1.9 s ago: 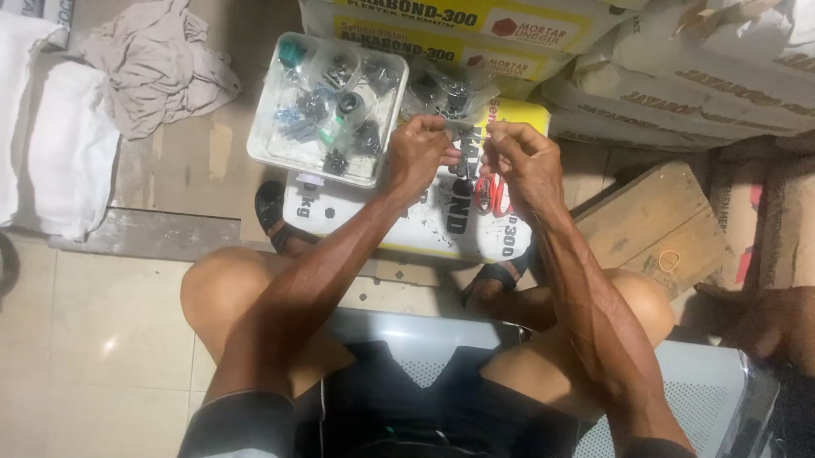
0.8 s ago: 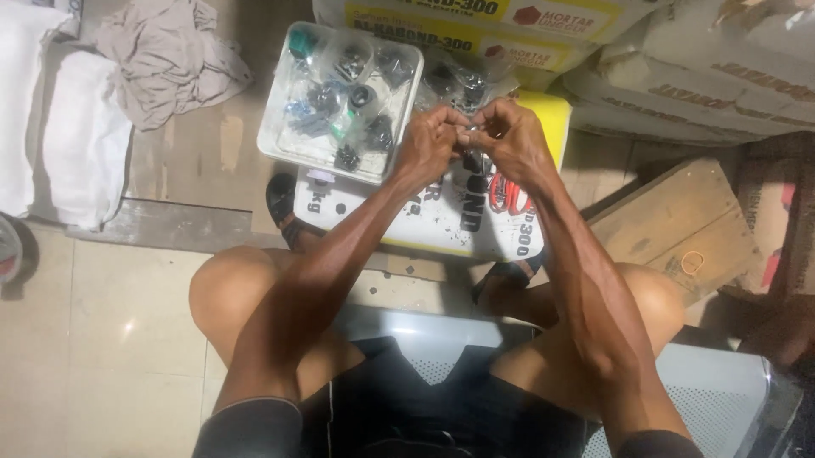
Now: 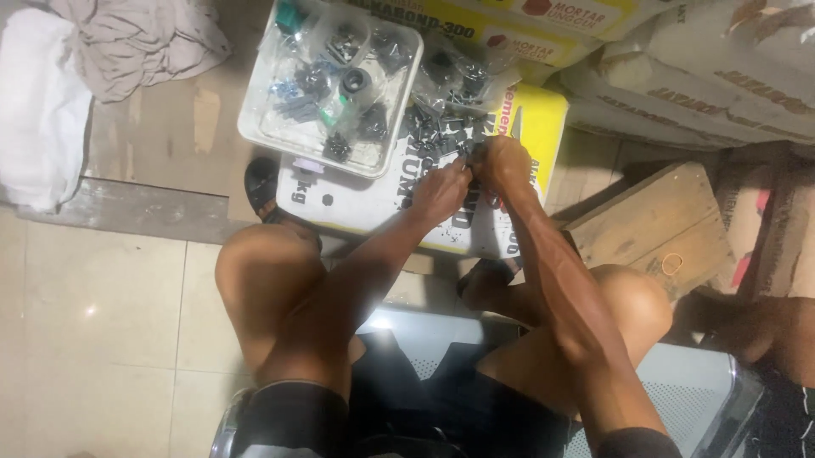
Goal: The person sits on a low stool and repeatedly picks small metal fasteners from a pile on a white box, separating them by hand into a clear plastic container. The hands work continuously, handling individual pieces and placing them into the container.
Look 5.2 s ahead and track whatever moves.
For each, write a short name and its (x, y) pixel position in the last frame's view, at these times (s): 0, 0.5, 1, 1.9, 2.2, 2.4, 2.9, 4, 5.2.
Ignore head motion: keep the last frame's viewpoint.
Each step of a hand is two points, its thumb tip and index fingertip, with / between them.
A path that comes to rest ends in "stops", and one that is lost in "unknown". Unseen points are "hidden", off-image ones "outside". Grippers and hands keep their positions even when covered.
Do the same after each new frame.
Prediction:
small metal screw: hidden (459, 162) (455, 151) (453, 134) (457, 128) (445, 136) hidden hidden hidden
small metal screw: hidden hidden hidden hidden hidden hidden (448, 153) (464, 150) (464, 130)
left hand: (462, 180)/(464, 179) (450, 170)/(454, 178) (450, 152)/(451, 146) (447, 136)/(455, 134) (444, 131)/(457, 129) (435, 147)/(438, 147) (442, 161)/(443, 160) (447, 148)/(448, 133) (451, 172)/(453, 172)
right hand: (479, 167)/(480, 157) (473, 162)/(482, 163) (471, 156)/(468, 164) (458, 140)/(458, 136) (450, 138)/(447, 126) (447, 137)/(446, 127) (497, 167)/(491, 158) (488, 172)/(482, 152) (461, 131)/(466, 121)

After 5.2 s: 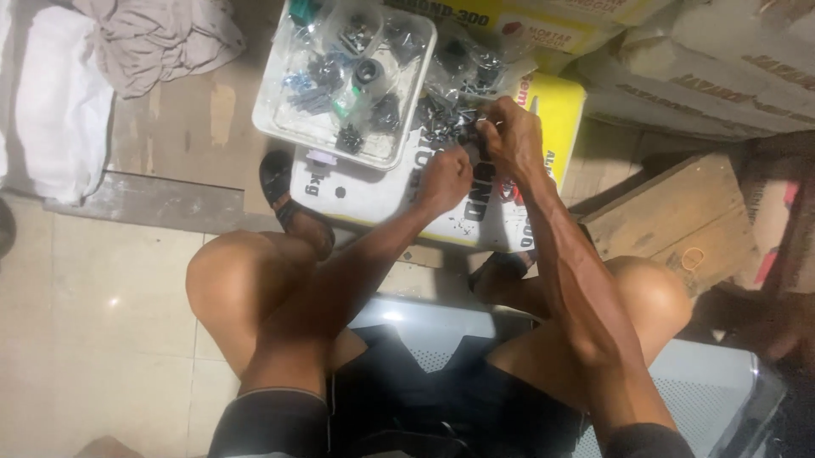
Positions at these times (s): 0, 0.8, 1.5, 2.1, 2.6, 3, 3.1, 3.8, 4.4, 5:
small metal screw: hidden hidden (466, 147) (492, 145) (488, 141) (496, 136) (494, 133) (487, 124) (466, 125) hidden
left hand: (467, 166)/(468, 166) (471, 183)/(468, 186) (459, 156)/(464, 161) (488, 153)/(500, 145) (482, 145)/(489, 141) (486, 147)/(495, 138) (488, 143)/(493, 143) (479, 136)/(487, 132) (456, 133)/(466, 134) (453, 154)/(450, 164)
right hand: (477, 125)/(483, 115) (489, 158)/(486, 155) (492, 139)/(488, 139) (496, 137)/(492, 137) (502, 141)/(494, 138) (499, 139)/(492, 141) (501, 139)/(490, 143) (492, 132)/(489, 118) (470, 128)/(471, 123) (479, 145)/(470, 144)

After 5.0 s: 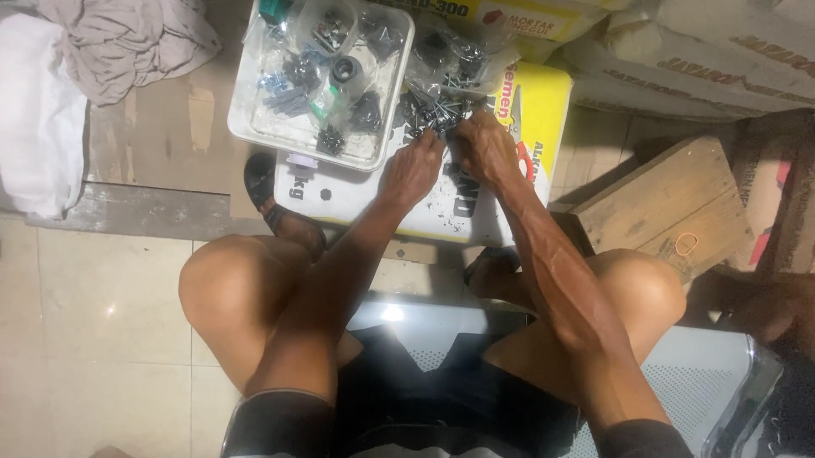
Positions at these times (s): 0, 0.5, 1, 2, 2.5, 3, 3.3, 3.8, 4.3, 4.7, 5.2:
small metal screw: hidden (442, 142) (459, 139) (479, 125) (458, 107) hidden hidden hidden hidden hidden hidden
small metal screw: hidden hidden hidden hidden hidden hidden hidden (452, 129) (461, 139) (477, 134) (481, 131)
left hand: (436, 149)/(434, 159) (453, 140)/(454, 144) (462, 142)/(467, 135) (472, 122)/(476, 117) (439, 115)/(451, 107) (440, 167)/(429, 161) (430, 171)/(424, 166) (468, 128)/(471, 126) (460, 136)/(465, 130) (466, 121)/(469, 116) (470, 134)/(479, 133)
right hand: (463, 138)/(454, 137) (503, 183)/(494, 179) (512, 168)/(507, 159) (485, 132)/(483, 116) (458, 111)/(459, 106) (473, 139)/(472, 136) (463, 167)/(457, 161) (504, 174)/(496, 166) (504, 177)/(503, 173) (492, 154)/(477, 130) (487, 147)/(484, 120)

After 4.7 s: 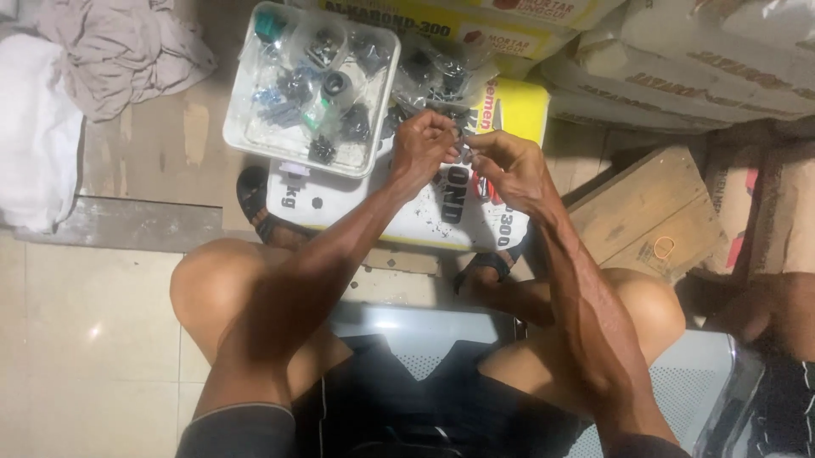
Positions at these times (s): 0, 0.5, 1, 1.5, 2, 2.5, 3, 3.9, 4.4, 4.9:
left hand: (450, 132)/(453, 128) (455, 144)/(464, 143) (425, 166)/(426, 153) (423, 176)/(428, 171) (435, 179)/(435, 181) (439, 153)/(441, 152) (442, 157)/(445, 157) (428, 156)/(434, 158) (431, 154)/(434, 144) (429, 183)/(428, 184)
right hand: (475, 161)/(461, 139) (471, 155)/(467, 131) (457, 148)/(456, 144) (481, 168)/(485, 175) (476, 165)/(475, 165) (464, 168)/(458, 174) (462, 168)/(455, 171) (433, 162)/(433, 156) (455, 143)/(456, 134) (478, 196)/(474, 192)

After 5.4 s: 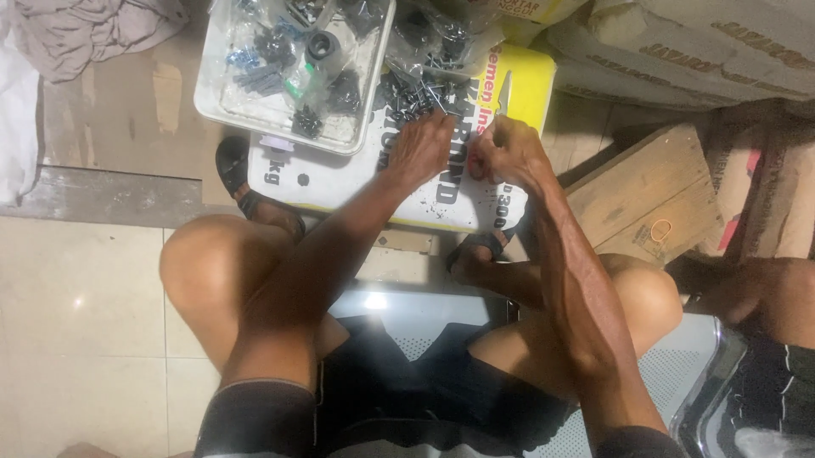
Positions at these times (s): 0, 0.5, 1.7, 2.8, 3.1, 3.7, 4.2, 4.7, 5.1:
left hand: (444, 133)/(445, 138) (465, 98)/(463, 113) (451, 103)/(456, 102) (442, 103)/(446, 101) (440, 45)/(448, 38) (429, 82)/(435, 93) (401, 142)/(398, 142) (413, 132)/(418, 136) (428, 119)/(430, 110)
right hand: (481, 139)/(474, 148) (520, 110)/(507, 115) (476, 138)/(461, 116) (458, 131)/(464, 125) (467, 115)/(461, 117) (449, 111)/(448, 115) (479, 109)/(474, 113) (467, 149)/(464, 143) (463, 139)/(452, 126)

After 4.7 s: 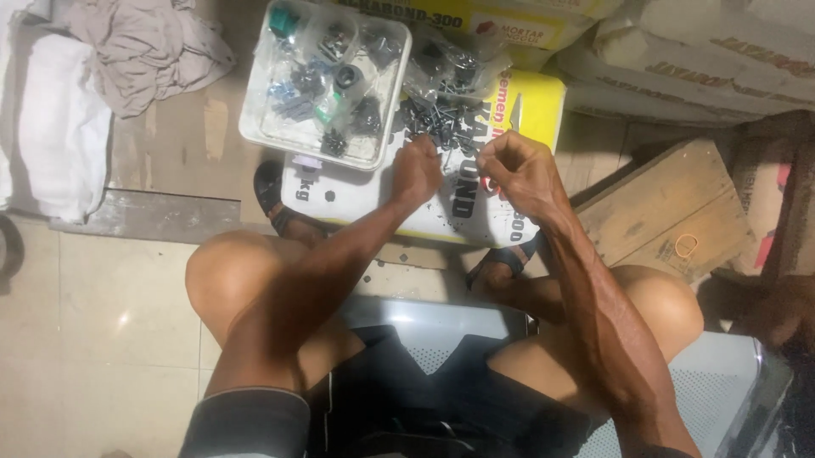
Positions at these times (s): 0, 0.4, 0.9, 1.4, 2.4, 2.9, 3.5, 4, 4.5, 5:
small metal screw: hidden hidden hidden hidden (482, 146) (476, 143) (487, 136) (480, 166) hidden hidden
left hand: (433, 152)/(437, 155) (443, 134)/(445, 127) (458, 146)/(466, 141) (437, 176)/(438, 163) (470, 152)/(476, 155) (463, 145)/(458, 160) (488, 136)/(486, 134) (473, 159)/(471, 163) (440, 153)/(439, 144) (457, 154)/(458, 160)
right hand: (478, 159)/(476, 155) (475, 151)/(465, 139) (472, 149)/(469, 140) (450, 161)/(456, 160) (497, 148)/(492, 140) (493, 152)/(482, 143) (495, 139)/(498, 144) (480, 181)/(484, 175) (495, 181)/(491, 175) (472, 159)/(465, 144)

